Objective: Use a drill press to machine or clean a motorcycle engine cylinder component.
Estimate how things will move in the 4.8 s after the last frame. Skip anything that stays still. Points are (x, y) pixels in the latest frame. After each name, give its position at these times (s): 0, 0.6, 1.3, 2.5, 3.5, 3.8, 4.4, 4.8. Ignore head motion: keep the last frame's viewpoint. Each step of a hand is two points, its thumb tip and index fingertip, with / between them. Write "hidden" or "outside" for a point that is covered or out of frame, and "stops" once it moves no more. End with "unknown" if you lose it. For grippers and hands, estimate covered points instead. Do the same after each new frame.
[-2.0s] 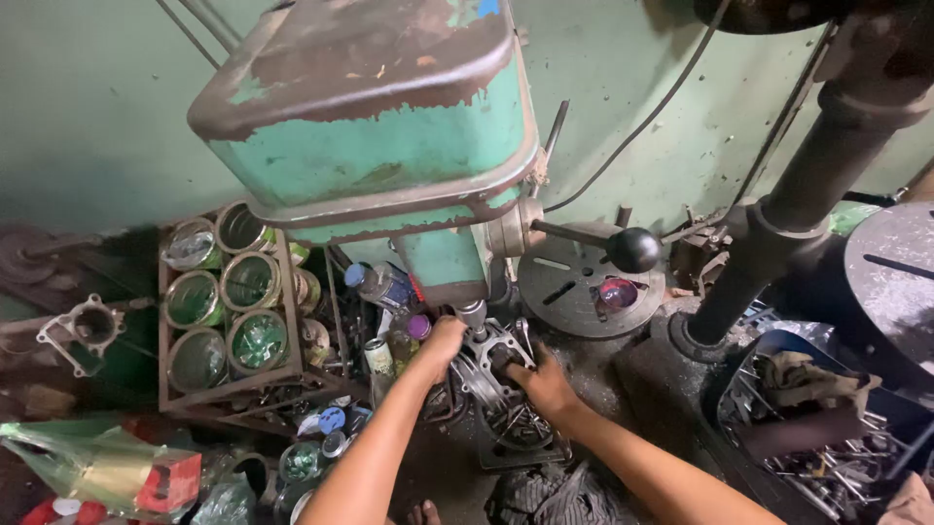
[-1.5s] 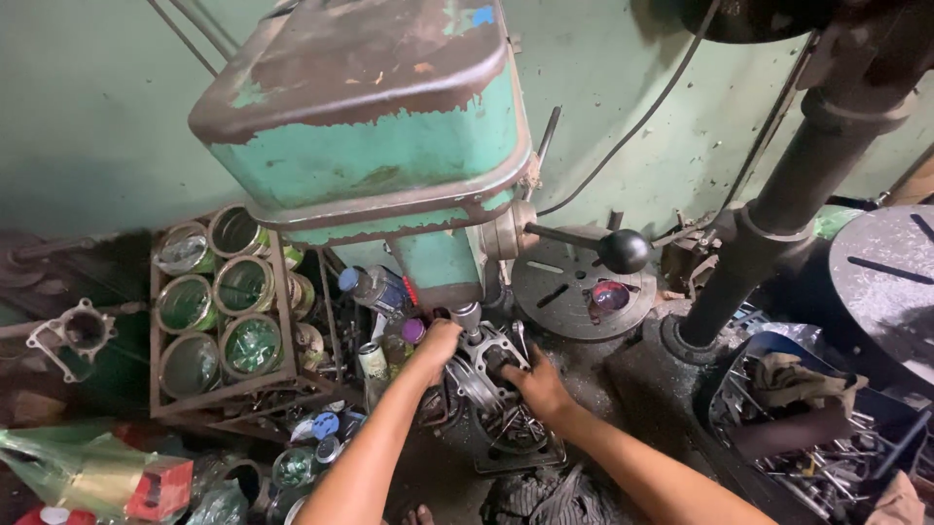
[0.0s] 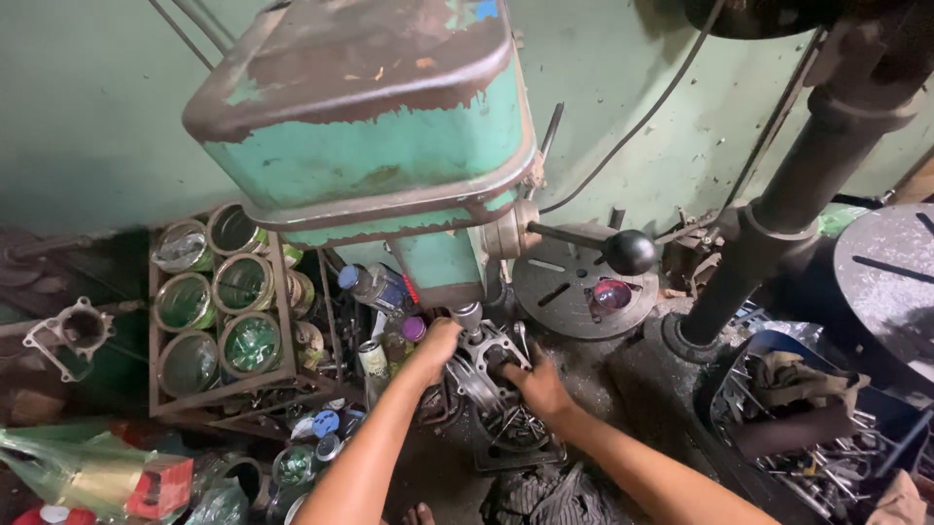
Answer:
right hand: (505, 368)/(507, 344) (503, 369)/(509, 344) (500, 368)/(506, 343) (501, 367)/(505, 343) (502, 373)/(508, 345) (504, 369)/(509, 341) (506, 373)/(509, 348) (509, 370)/(531, 340)

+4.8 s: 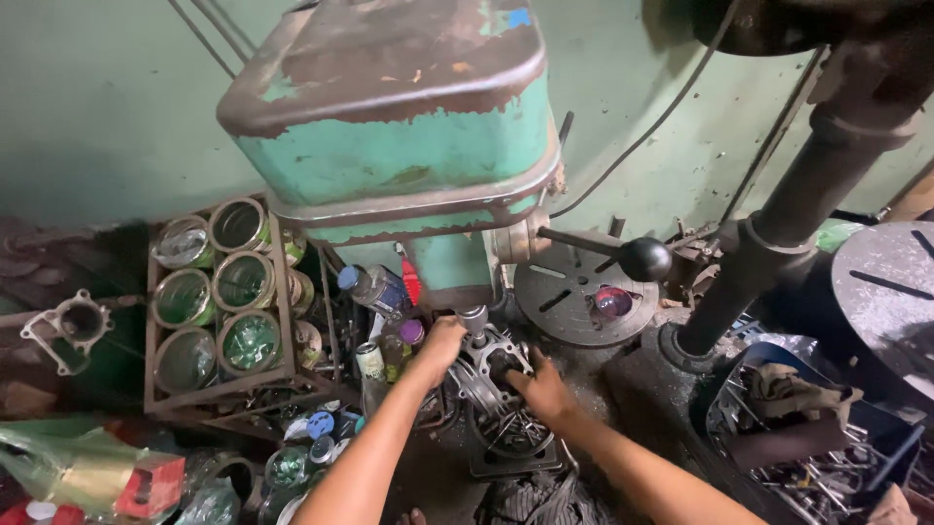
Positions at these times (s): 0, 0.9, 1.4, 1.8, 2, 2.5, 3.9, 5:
left hand: (471, 317)/(481, 324) (475, 323)/(478, 320) (470, 323)/(476, 315) (471, 324)/(476, 325) (474, 321)/(477, 319) (469, 330)/(471, 325) (475, 325)/(488, 319) (468, 319)/(466, 311)

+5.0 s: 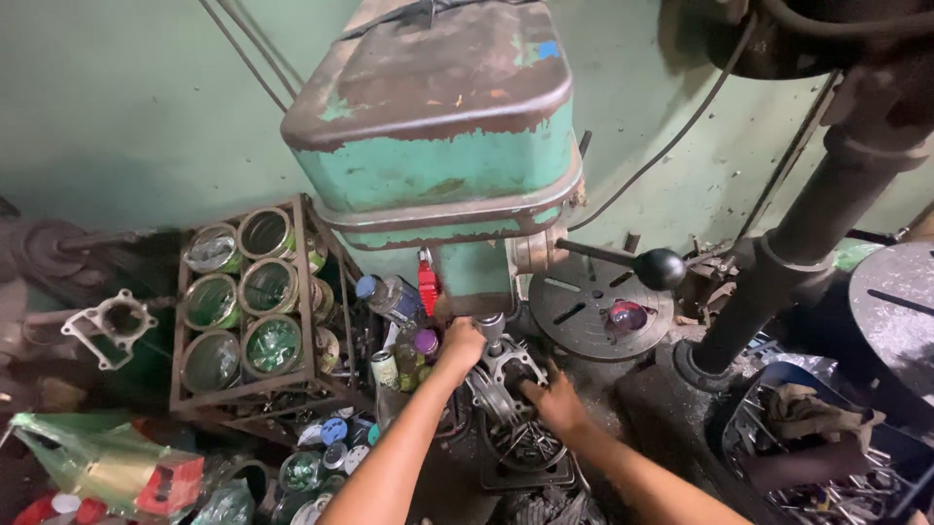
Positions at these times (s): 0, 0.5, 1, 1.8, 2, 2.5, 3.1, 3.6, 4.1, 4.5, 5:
left hand: (478, 325)/(475, 319) (479, 326)/(481, 317) (484, 326)/(486, 318) (485, 327)/(478, 317) (496, 331)/(499, 327) (495, 336)/(497, 339) (482, 325)/(480, 316) (485, 331)/(487, 324) (484, 333)/(480, 319) (488, 324)/(487, 322) (486, 330)/(491, 333)
right hand: (524, 383)/(548, 357) (522, 383)/(552, 359) (521, 383)/(538, 358) (528, 385)/(544, 355) (526, 384)/(531, 360) (531, 384)/(538, 357) (522, 387)/(528, 360) (525, 387)/(539, 358) (525, 389)/(545, 361) (520, 385)/(539, 357) (519, 384)/(533, 357)

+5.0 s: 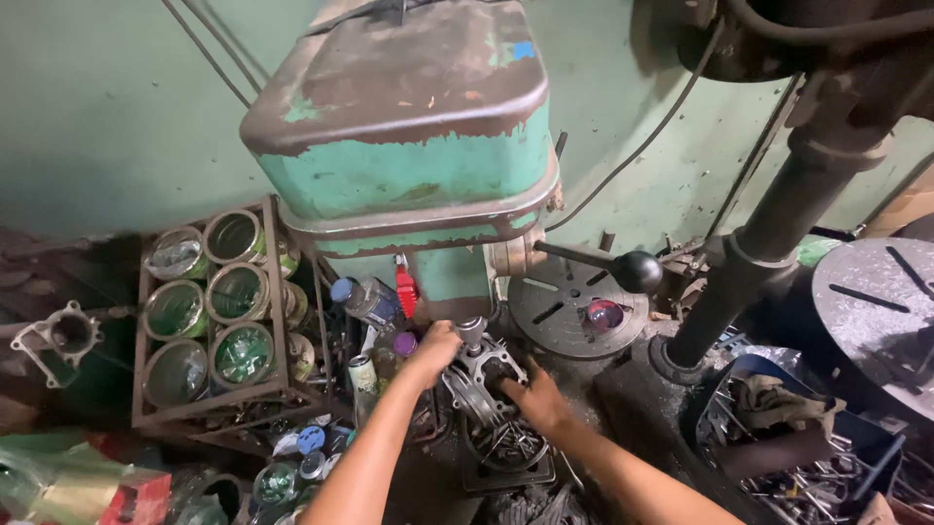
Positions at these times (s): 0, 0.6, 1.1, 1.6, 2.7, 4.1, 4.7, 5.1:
silver finned motorcycle cylinder head: (485, 381) (486, 377) (484, 375) (474, 363) (482, 364) (492, 365) stops
left hand: (470, 329)/(475, 331) (472, 325)/(480, 326) (462, 325)/(458, 321) (610, 389)/(594, 363) (622, 322)/(609, 304) (454, 359)/(482, 352) (443, 304)/(453, 311) (476, 313)/(479, 318)
right hand: (503, 382)/(517, 354) (505, 379)/(521, 353) (506, 381)/(527, 354) (545, 368)/(517, 362) (511, 386)/(515, 361) (513, 370)/(532, 349) stops

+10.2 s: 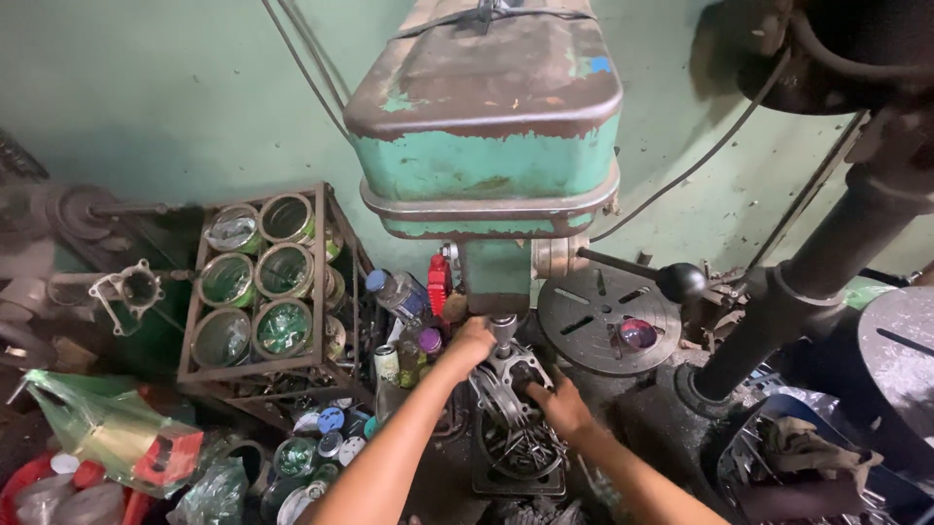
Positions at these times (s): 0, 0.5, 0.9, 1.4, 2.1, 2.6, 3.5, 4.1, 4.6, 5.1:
left hand: (490, 330)/(489, 323) (501, 326)/(499, 326) (500, 325)/(495, 324) (502, 330)/(498, 324) (504, 325)/(501, 327) (498, 334)/(498, 331) (494, 327)/(493, 329) (502, 329)/(498, 326) (503, 331)/(512, 333) (506, 326)/(513, 335)

